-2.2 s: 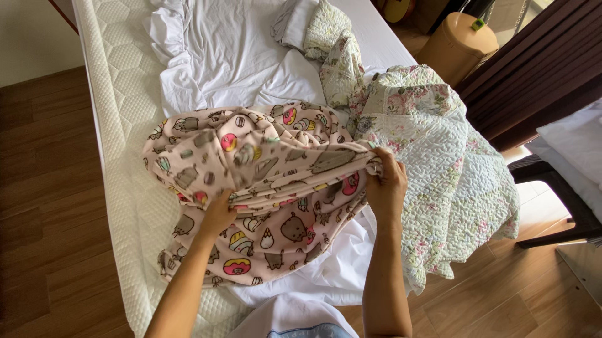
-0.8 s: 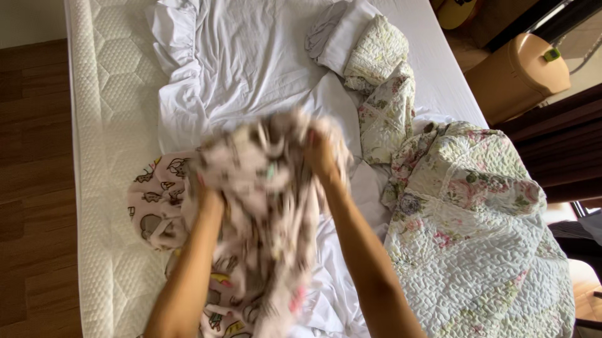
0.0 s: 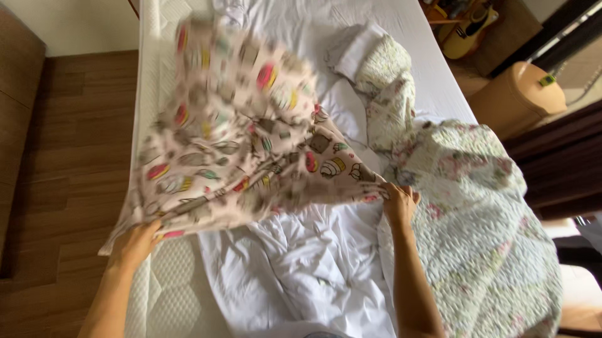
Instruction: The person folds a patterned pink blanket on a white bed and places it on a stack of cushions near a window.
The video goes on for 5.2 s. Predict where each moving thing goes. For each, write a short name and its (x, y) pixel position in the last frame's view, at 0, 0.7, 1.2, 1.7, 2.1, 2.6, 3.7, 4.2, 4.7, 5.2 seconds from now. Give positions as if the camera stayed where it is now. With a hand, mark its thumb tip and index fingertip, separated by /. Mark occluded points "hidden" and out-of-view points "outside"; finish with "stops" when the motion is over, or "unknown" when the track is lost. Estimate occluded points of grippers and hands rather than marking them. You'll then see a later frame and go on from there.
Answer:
pink cat-patterned blanket: (240, 146) (257, 199) (234, 198) (239, 197) (234, 193) (248, 227) outside outside outside outside
left hand: (162, 235)/(158, 226) (204, 294)/(193, 287) (241, 267)/(244, 258) (181, 292)/(168, 285) (185, 296)/(174, 283) (202, 329)/(206, 300) outside outside outside outside
right hand: (380, 191)/(380, 184) (422, 212)/(410, 209) (255, 288)/(248, 247) (292, 228)/(293, 207) (302, 234)/(308, 206) (310, 290)/(315, 276) unknown

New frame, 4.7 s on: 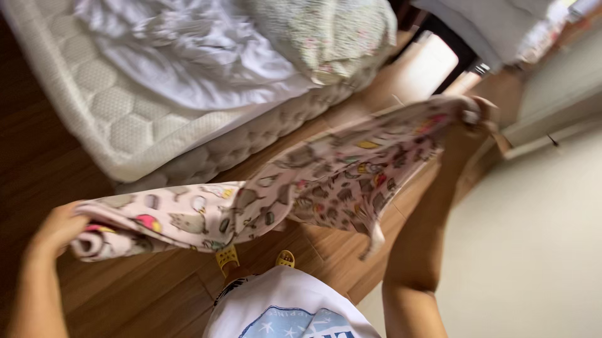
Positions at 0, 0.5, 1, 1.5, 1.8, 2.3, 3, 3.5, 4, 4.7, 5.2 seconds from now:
pink cat-patterned blanket: (292, 188) (159, 196) (129, 132) (128, 40) (129, 31) (168, 89) (166, 66) stops
left hand: (84, 219)/(98, 207) outside outside outside outside (41, 19)/(6, 27) (63, 46)/(27, 31) (19, 83)/outside outside outside (29, 14)/outside
right hand: (446, 104)/(452, 101) (312, 77)/(316, 74) outside outside outside outside (121, 20)/outside (60, 67)/(69, 33) (39, 83)/(49, 51) (5, 21)/outside (79, 35)/(102, 22)

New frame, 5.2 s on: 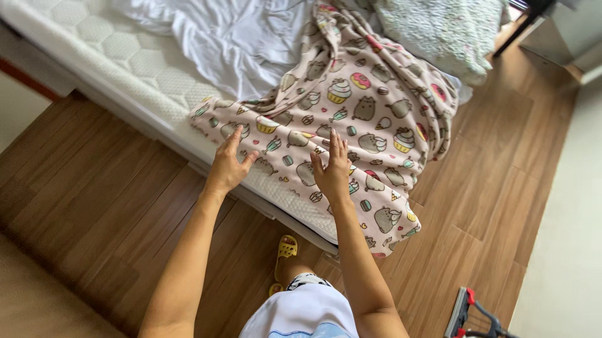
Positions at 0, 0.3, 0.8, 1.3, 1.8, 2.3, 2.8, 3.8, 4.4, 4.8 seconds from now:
pink cat-patterned blanket: (348, 122) (348, 122) (348, 122) (348, 122) (350, 125) (350, 127) (349, 125) (333, 150) (315, 176) (332, 173)
left hand: (257, 152)/(239, 125) (271, 150)/(270, 126) (275, 161)/(284, 147) (280, 158)/(296, 146) (279, 147)/(293, 136) (270, 156)/(278, 145) (291, 151)/(300, 121) (220, 172)/(237, 169) (201, 180)/(210, 178) (194, 152)/(200, 154)
right hand: (312, 152)/(334, 129) (330, 162)/(348, 144) (342, 197)/(357, 181) (362, 205)/(366, 183) (377, 201)/(379, 186) (375, 210)/(374, 206) (384, 177)/(382, 151) (372, 272)/(367, 267) (355, 295)/(361, 292) (394, 305)/(397, 300)

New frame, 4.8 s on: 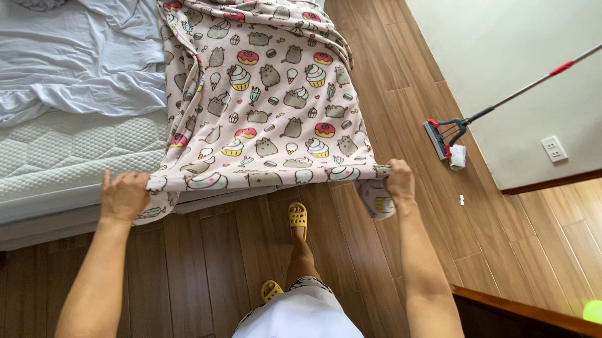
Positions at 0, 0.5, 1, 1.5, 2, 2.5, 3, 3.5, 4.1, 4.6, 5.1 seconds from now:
pink cat-patterned blanket: (265, 108) (255, 77) (254, 92) (255, 89) (263, 106) (247, 103) (245, 101) (251, 101) (261, 104) (266, 92) (271, 107)
left hand: (141, 187)/(147, 185) (141, 85)/(143, 92) (222, 140)/(231, 127) (249, 173)/(239, 147) (214, 163)/(218, 153) (191, 170)/(199, 158) (189, 145)/(187, 128) (236, 79)/(231, 67) (241, 74)/(243, 57) (263, 50)/(254, 29) (216, 63)/(216, 67)
right hand: (388, 174)/(386, 167) (383, 62)/(379, 65) (318, 108)/(317, 101) (309, 138)/(310, 120) (346, 147)/(336, 137) (344, 145)/(335, 139) (326, 119)/(320, 100) (303, 65)/(301, 55) (312, 66)/(309, 56) (326, 43)/(325, 30) (315, 44)/(309, 42)

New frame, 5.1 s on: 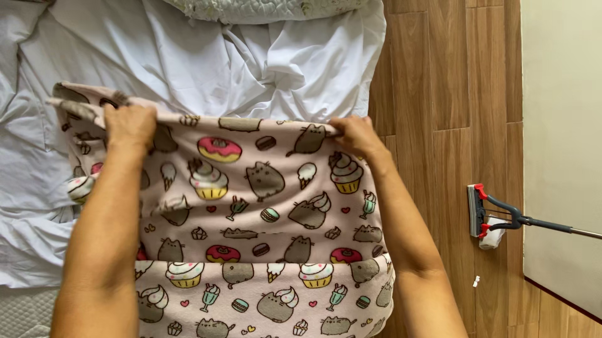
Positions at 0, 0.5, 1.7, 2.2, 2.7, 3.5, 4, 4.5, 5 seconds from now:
pink cat-patterned blanket: (240, 221) (237, 212) (237, 226) (230, 219) (221, 210) (230, 215) (224, 218) (224, 220) (224, 231)
left hand: (146, 114)/(148, 119) (235, 160)/(217, 141) (101, 180)/(91, 183) (117, 130)/(91, 111) (96, 88)/(30, 59) (145, 238)/(142, 229) (49, 210)/(54, 211) (102, 243)/(107, 237) (124, 290)/(71, 272)
right hand: (328, 140)/(320, 127) (246, 193)/(251, 159) (171, 215)/(175, 185) (135, 183)/(145, 152) (119, 148)/(129, 120) (132, 212)/(138, 185) (156, 266)/(147, 251) (151, 248)/(157, 234) (156, 268)/(156, 240)

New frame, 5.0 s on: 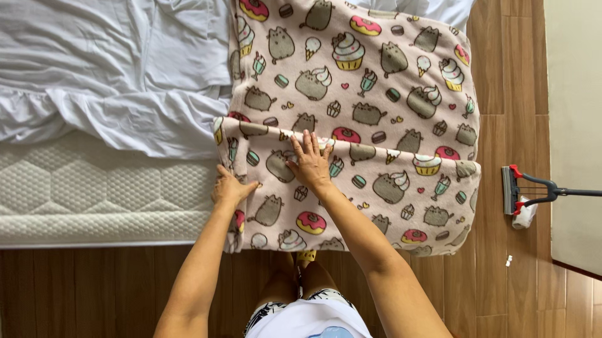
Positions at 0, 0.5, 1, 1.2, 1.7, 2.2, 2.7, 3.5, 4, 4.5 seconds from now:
pink cat-patterned blanket: (350, 131) (349, 129) (353, 134) (349, 138) (337, 147) (337, 147) (337, 147) (356, 135) (358, 136) (355, 152)
left hand: (258, 181)/(213, 164) (249, 218)/(248, 220) (242, 230)/(236, 222) (223, 224)/(214, 214) (173, 210)/(171, 198) (303, 225)/(311, 204) (327, 246)/(327, 201) (315, 203)/(324, 185) (295, 209)/(307, 188) (274, 226)/(285, 207)
right hand: (287, 164)/(292, 135) (307, 209)/(311, 181) (298, 209)/(309, 187) (281, 216)/(296, 194) (296, 226)/(309, 206) (364, 219)/(376, 202) (375, 230)/(386, 206) (399, 205)/(398, 189) (403, 206)/(403, 191) (409, 228)/(407, 218)

